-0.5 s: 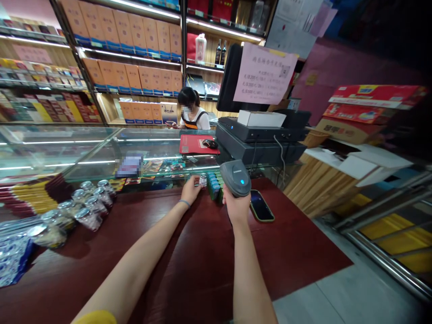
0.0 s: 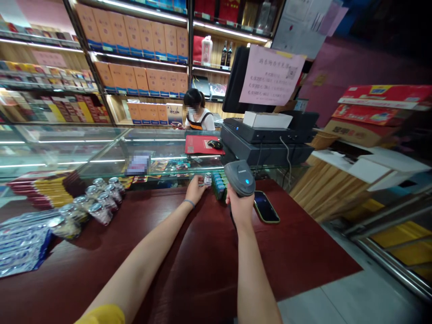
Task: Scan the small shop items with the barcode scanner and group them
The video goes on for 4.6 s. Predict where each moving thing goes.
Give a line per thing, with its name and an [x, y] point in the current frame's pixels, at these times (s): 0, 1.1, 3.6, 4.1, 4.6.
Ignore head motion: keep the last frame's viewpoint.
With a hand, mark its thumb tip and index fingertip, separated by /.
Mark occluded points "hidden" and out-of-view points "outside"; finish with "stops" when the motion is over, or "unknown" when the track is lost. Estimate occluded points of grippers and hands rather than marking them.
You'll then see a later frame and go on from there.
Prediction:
gray handheld barcode scanner: hidden [171, 208] hidden [183, 199] [201, 193]
small candy bottle with pink-white label: [101, 212] [92, 218] [88, 227] [106, 221] [175, 196]
left hand: [207, 187]/[203, 179] [87, 219]/[83, 210] [98, 225]/[106, 213] [121, 224]/[123, 208] [182, 200]/[176, 186]

